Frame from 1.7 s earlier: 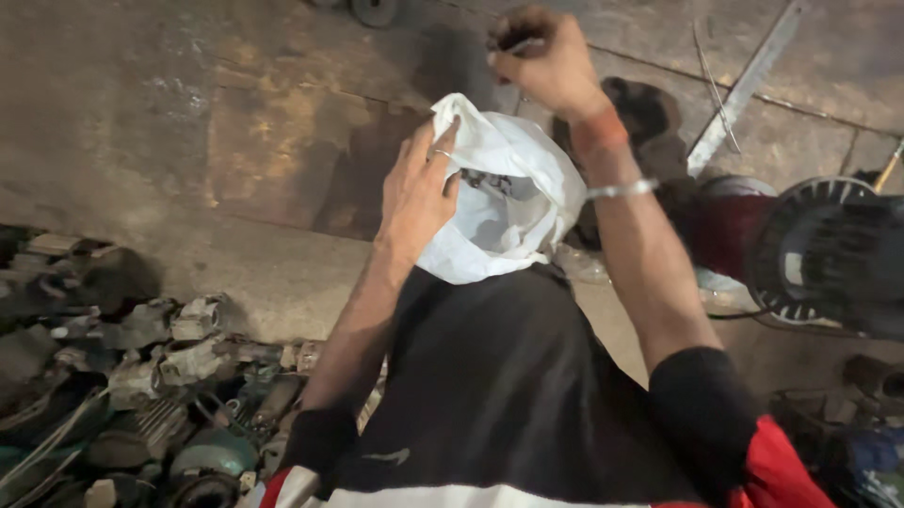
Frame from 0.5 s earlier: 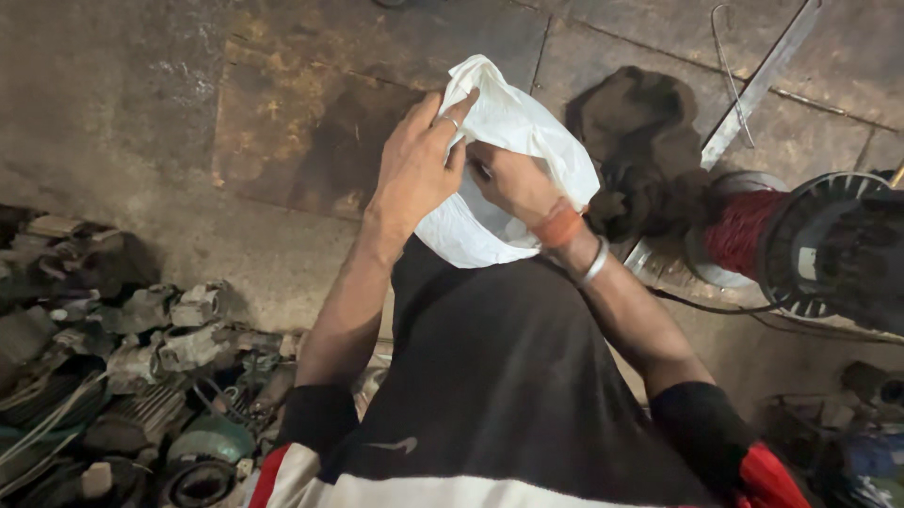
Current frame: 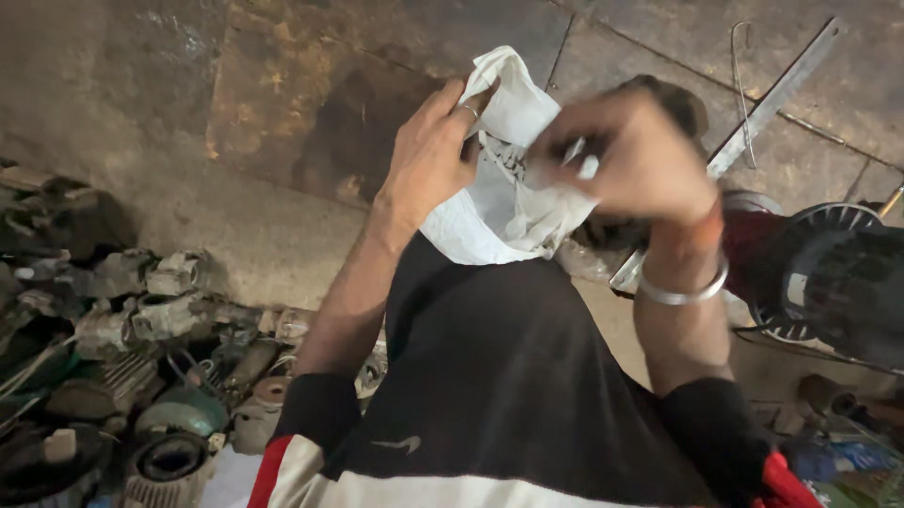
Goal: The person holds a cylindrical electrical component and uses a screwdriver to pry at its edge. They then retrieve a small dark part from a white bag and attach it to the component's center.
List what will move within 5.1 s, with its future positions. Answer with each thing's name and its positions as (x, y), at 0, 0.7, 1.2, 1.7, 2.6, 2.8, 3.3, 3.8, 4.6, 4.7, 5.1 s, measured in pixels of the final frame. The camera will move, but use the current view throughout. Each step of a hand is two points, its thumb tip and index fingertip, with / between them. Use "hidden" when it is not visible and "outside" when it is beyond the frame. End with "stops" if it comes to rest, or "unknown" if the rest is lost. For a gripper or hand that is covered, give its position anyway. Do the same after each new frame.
white plastic bag: (501, 162) (503, 162) (510, 167) (513, 168) (397, 148) (249, 131) (124, 272) (231, 338) (361, 293) stops
small dark screws and bolts: hidden hidden hidden (524, 172) (513, 202) (603, 169) (553, 193) (576, 223) (637, 196) (646, 181) outside
left hand: (470, 143)/(490, 87) (489, 143)/(504, 83) (482, 141)/(492, 80) (483, 137)/(489, 70) (339, 88)/(285, 42) (155, 136)/(114, 115) (117, 321)/(73, 336) (205, 321)/(203, 332) (609, 172)/(609, 161) (610, 171)/(615, 165) outside
right hand: (554, 176)/(555, 157) (531, 168)/(528, 150) (516, 164)/(515, 143) (536, 174)/(528, 173) (512, 218)/(514, 214) (618, 166)/(611, 169) (564, 183)/(564, 180) (583, 201)/(586, 199) (609, 203)/(614, 200) (618, 196)/(620, 191) (569, 195)/(575, 183)

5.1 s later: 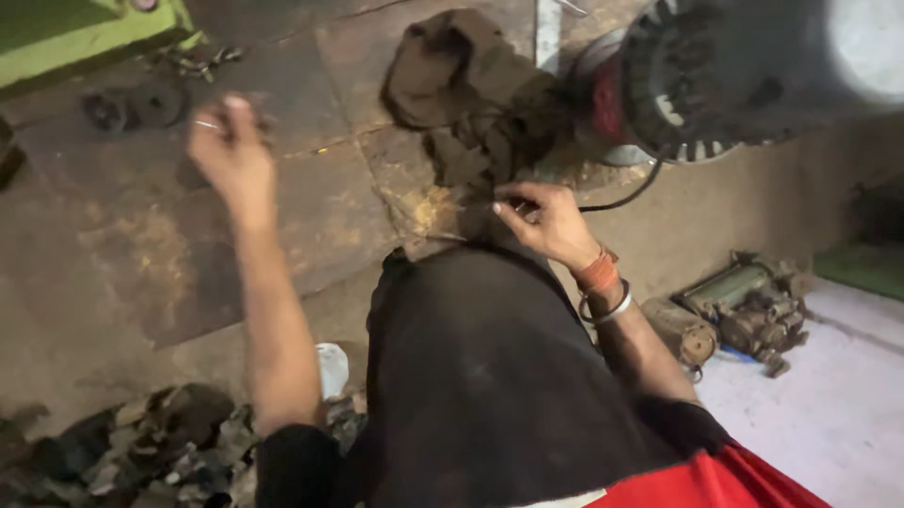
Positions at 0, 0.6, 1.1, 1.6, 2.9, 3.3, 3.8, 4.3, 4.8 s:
grey cylindrical electric motor: (770, 68) (770, 68) (788, 67) (898, 252) (436, 148) (436, 164) (409, 184) (263, 159) (281, 186)
spool of red wire: (629, 92) (629, 92) (629, 92) (629, 92) (629, 92) (629, 92) (781, 19) (779, 66) (800, 69)
small dark screws and bolts: (243, 113) outside stops
left hand: (235, 99)/(245, 105) (425, 81)/(423, 57) (644, 11)/(674, 14) (511, 131)/(605, 47) (460, 86)/(472, 90) (456, 99)/(447, 76) (375, 222)/(377, 189) (248, 150)/(170, 133) (338, 173)/(281, 190)
right hand: (496, 209)/(499, 194) (879, 173)/(824, 123) (826, 150)/(781, 88) outside/(882, 138) (448, 247)/(503, 134) (474, 221)/(498, 147) (801, 79)/(768, 85) (864, 109)/(839, 78) (531, 89)/(523, 110)

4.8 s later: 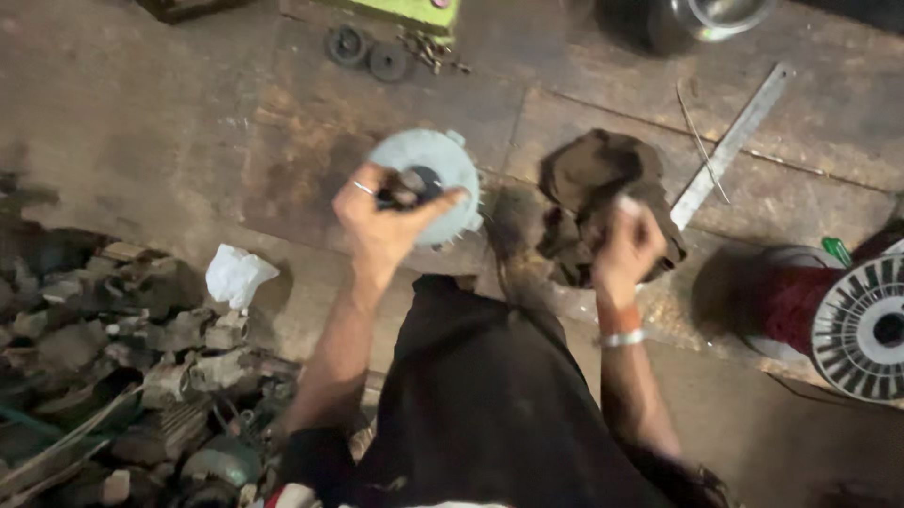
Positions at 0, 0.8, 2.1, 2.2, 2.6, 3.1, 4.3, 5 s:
grey cylindrical electric motor: (422, 188) (497, 187) (533, 195) (533, 195) (533, 195) (533, 195) (525, 182) (539, 167)
black round disc: (388, 62) (529, 197) (534, 204) (534, 202) (543, 192) (541, 182) (534, 182) (532, 165)
left hand: (453, 195)/(403, 186) (533, 223)/(522, 163) (537, 221)/(544, 191) (533, 218)/(538, 188) (518, 197)/(527, 163) (506, 199)/(520, 160) (531, 253)/(499, 124) (523, 247)/(473, 122)
right hand: (627, 202)/(612, 215) (619, 161)/(615, 106) (565, 219)/(572, 194) (560, 216)/(568, 196) (592, 215)/(596, 194) (563, 218)/(577, 192) (529, 187)/(559, 170) (512, 188)/(561, 166)

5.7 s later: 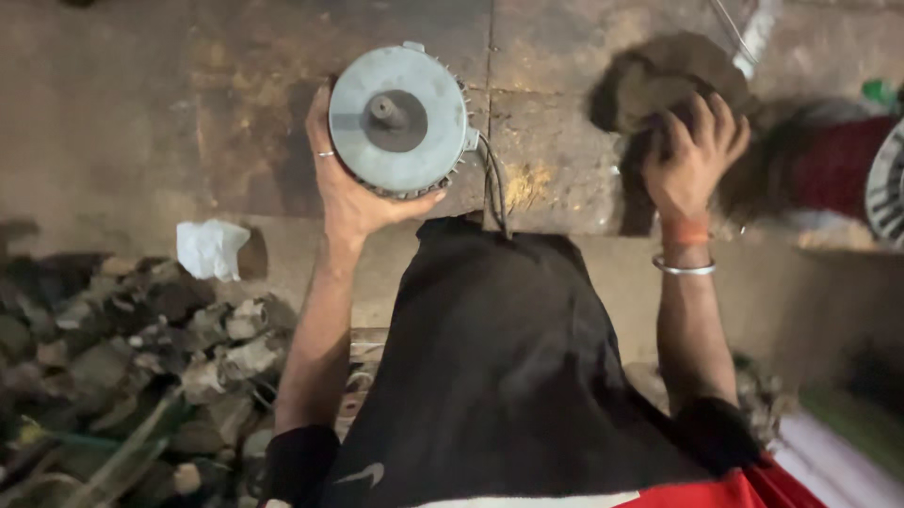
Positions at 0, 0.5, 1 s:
grey cylindrical electric motor: (400, 120) (365, 116) (447, 110)
dark brown rag: (675, 113) (671, 142) (668, 122)
black round disc: (394, 120) (361, 102) (462, 83)
left hand: (436, 190)/(328, 91) (419, 185)/(273, 103) (414, 212)/(369, 158)
right hand: (659, 136)/(662, 119) (643, 157)/(662, 141) (476, 254)/(476, 246)

